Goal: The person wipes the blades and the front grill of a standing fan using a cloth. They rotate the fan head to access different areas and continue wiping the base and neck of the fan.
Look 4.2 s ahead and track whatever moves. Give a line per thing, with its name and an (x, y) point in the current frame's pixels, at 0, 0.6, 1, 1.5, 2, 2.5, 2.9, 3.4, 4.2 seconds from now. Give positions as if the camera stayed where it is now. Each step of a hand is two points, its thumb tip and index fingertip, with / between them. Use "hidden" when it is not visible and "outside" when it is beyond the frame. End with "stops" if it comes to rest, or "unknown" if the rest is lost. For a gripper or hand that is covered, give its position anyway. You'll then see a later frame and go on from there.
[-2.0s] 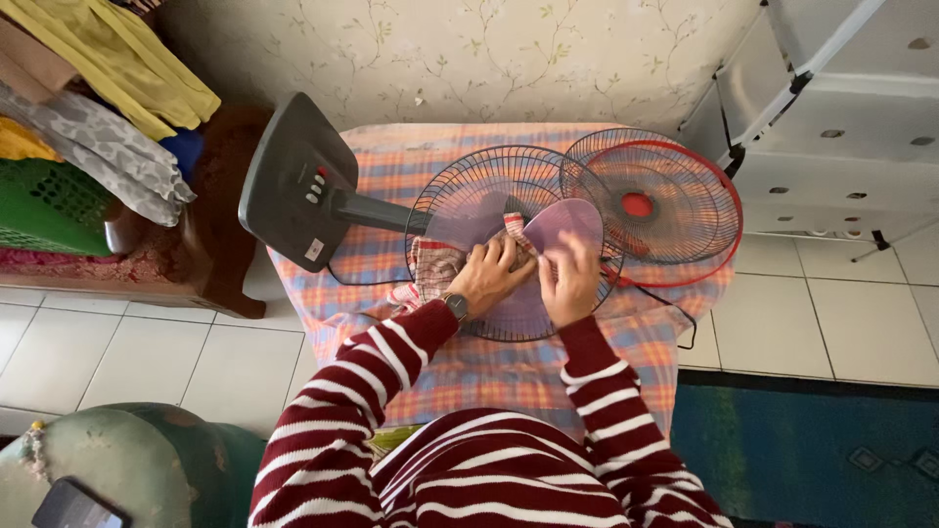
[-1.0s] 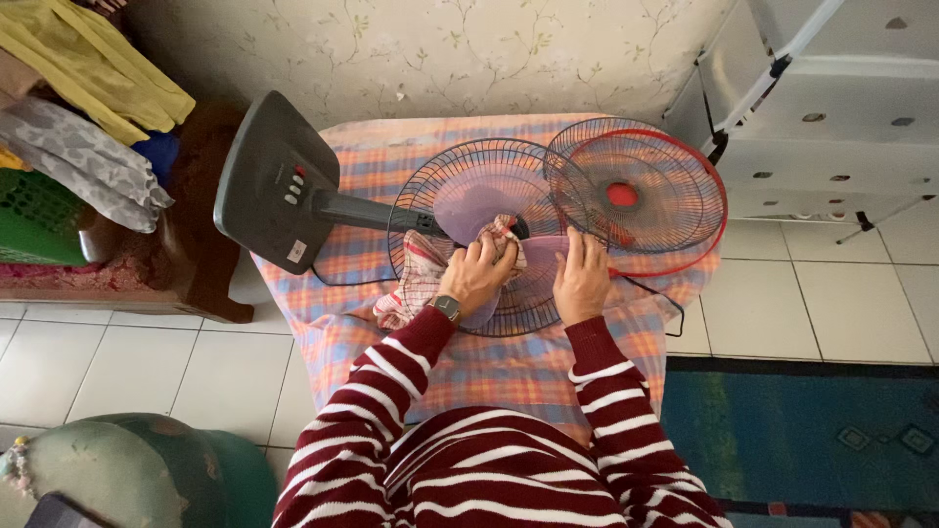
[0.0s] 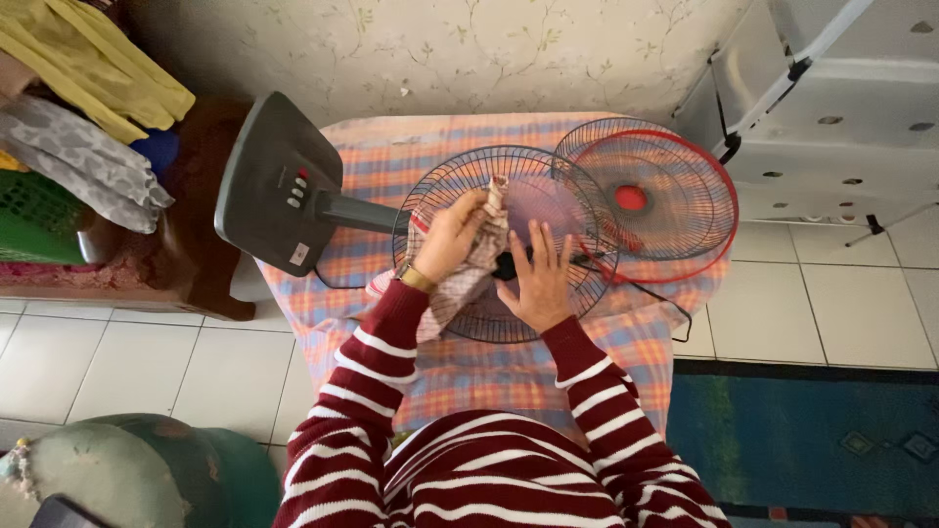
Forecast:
red and white checked cloth: (462, 264) (446, 227) (447, 243) (457, 258) (449, 271) (473, 236) (473, 244) (469, 245) (467, 279)
left hand: (484, 212)/(491, 198) (499, 188)/(511, 165) (493, 242)/(499, 232) (504, 212)/(516, 172) (490, 239)/(509, 212) (518, 201)/(536, 163) (513, 212)/(529, 175) (492, 207)/(492, 176) (479, 259)/(474, 224)

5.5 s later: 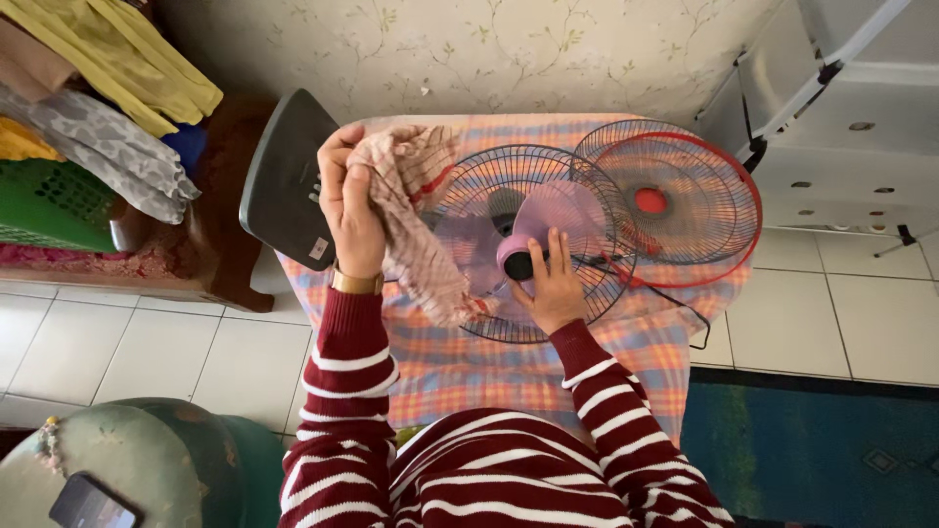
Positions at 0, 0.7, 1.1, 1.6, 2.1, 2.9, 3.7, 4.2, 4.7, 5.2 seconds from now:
red and white checked cloth: (409, 217) (461, 283) (441, 310) (457, 277) (453, 297) (438, 284) (432, 309) (427, 274) (435, 295) (425, 279)
left hand: (362, 169)/(369, 161) (445, 225)/(432, 214) (422, 249)/(410, 239) (478, 225)/(475, 193) (458, 270)/(478, 234) (435, 243)/(459, 213) (440, 294)/(453, 268) (461, 265)/(482, 231) (446, 300)/(481, 279) (445, 269)/(456, 234)
right hand: (512, 279)/(534, 239) (510, 279)/(537, 240) (510, 279)/(531, 238) (527, 281)/(516, 239) (508, 278)/(511, 238) (511, 281)/(509, 243) (517, 278)/(500, 254) stops

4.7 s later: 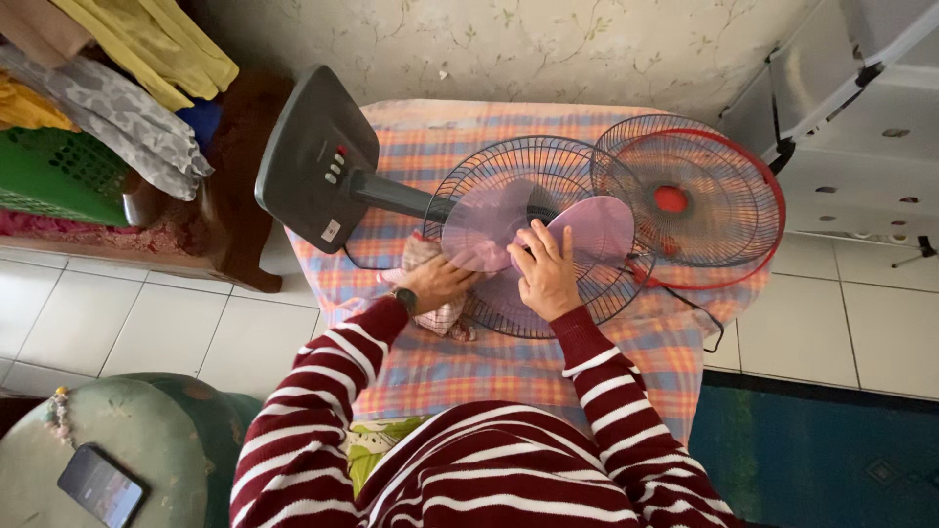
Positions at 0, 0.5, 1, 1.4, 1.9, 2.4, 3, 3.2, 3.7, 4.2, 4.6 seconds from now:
red and white checked cloth: (440, 286) (430, 269) (453, 310) (449, 311) (443, 300) (426, 248) (487, 125) (514, 115) (493, 150) (556, 187) (532, 173)
left hand: (451, 291)/(488, 272) (451, 260)/(465, 225) (518, 330)/(531, 300) (533, 322)/(547, 301) (460, 305)/(474, 299) (417, 231)/(420, 230) (497, 157)/(539, 146) (526, 158)/(559, 143) (580, 171)/(581, 161) (619, 252)/(615, 252) (540, 161)/(548, 150)
right hand: (523, 274)/(511, 248) (522, 272)/(508, 248) (524, 280)/(510, 257) (531, 284)/(516, 254) (528, 276)/(518, 253) (528, 274)/(526, 249) (520, 277)/(535, 251) (520, 275)/(539, 249) (522, 274)/(540, 251) (530, 281)/(540, 261) (576, 256)/(593, 243)

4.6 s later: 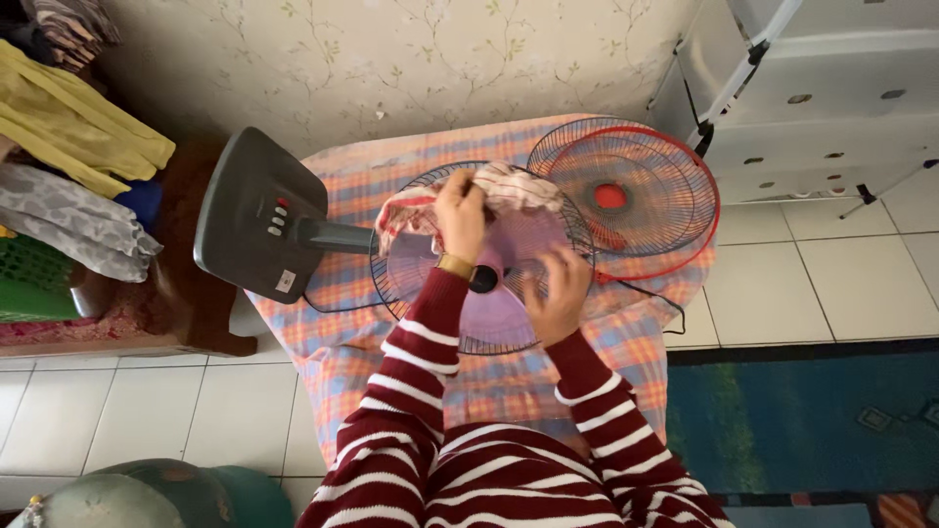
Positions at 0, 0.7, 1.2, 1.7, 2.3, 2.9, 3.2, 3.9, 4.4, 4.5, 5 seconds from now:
red and white checked cloth: (472, 198) (618, 202) (571, 187) (530, 170) (548, 201) (570, 267) (563, 288) (523, 320) (522, 324) (519, 328) (513, 343)
left hand: (478, 186)/(483, 174) (504, 213)/(498, 192) (493, 254)/(478, 244) (492, 267)/(471, 249) (493, 271)/(474, 248) (495, 269)/(475, 248) (494, 268)/(474, 249) (491, 266)/(467, 248) (491, 267)/(469, 251) (491, 266)/(469, 250) (471, 305)/(460, 283)
right hand: (529, 271)/(542, 256) (640, 225)/(652, 208) (562, 209)/(584, 198) (498, 227)/(491, 189) (552, 193)/(534, 199) (595, 240)/(579, 232) (580, 258)/(561, 252) (526, 288)/(518, 296) (526, 284)/(522, 280) (522, 286)/(518, 280) (495, 319)/(500, 306)

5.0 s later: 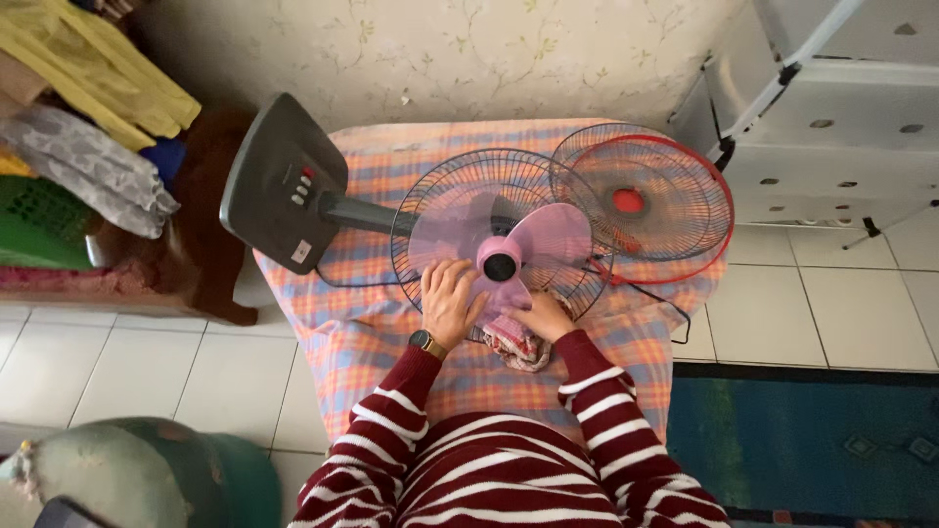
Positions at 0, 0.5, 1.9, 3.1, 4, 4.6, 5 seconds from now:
red and white checked cloth: (519, 336) (491, 336) (398, 311) (535, 298) (580, 252) (562, 276) (567, 274)
left hand: (485, 293)/(476, 270) (466, 311)/(466, 300) (447, 295)/(432, 261) (548, 313)/(541, 291) (596, 257)/(572, 232) (585, 279)/(567, 256) (582, 272)/(564, 251)
right hand: (504, 311)/(509, 299) (483, 304)/(471, 303) (407, 311)/(397, 269) (571, 267)/(612, 244) (611, 273)/(607, 257) (603, 272)/(589, 260) (593, 274)/(590, 261)

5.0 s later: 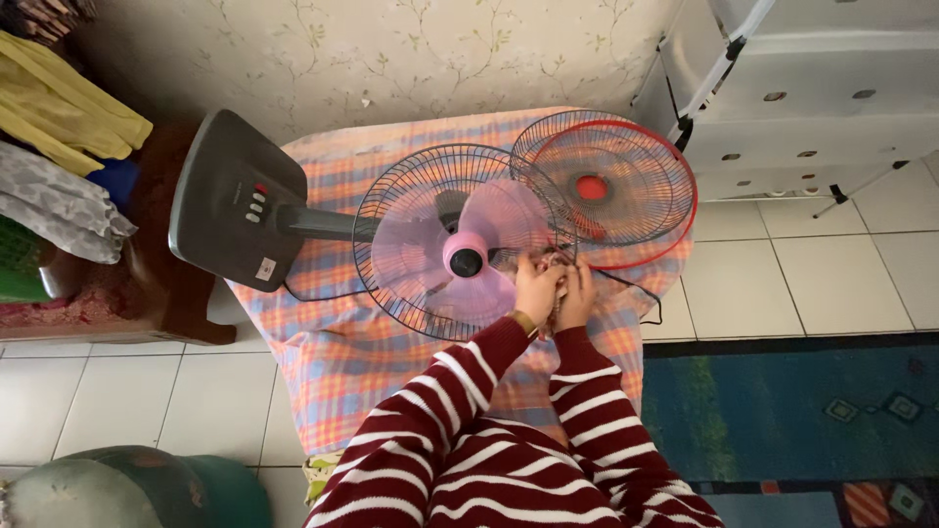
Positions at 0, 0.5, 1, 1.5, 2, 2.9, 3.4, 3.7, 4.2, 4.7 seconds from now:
red and white checked cloth: (546, 271) (531, 299) (541, 288) (551, 252) (516, 296) (417, 304) (382, 259) (388, 261) (397, 297) (363, 270)
left hand: (560, 268)/(542, 248) (554, 312)/(526, 280) (545, 286)/(539, 272) (562, 262)/(556, 236) (526, 317)/(531, 295) (420, 325)/(421, 317) (381, 266)/(393, 251) (383, 273)/(385, 251) (392, 298)/(388, 291) (372, 263)/(348, 243)
right hand: (572, 269)/(568, 257) (556, 275)/(565, 252) (580, 271)/(563, 256) (588, 267)/(567, 250) (564, 271)/(568, 256) (490, 300)/(507, 259) (482, 304)/(493, 270) (482, 305)/(490, 274) (484, 306)/(495, 271) (453, 298)/(457, 243)

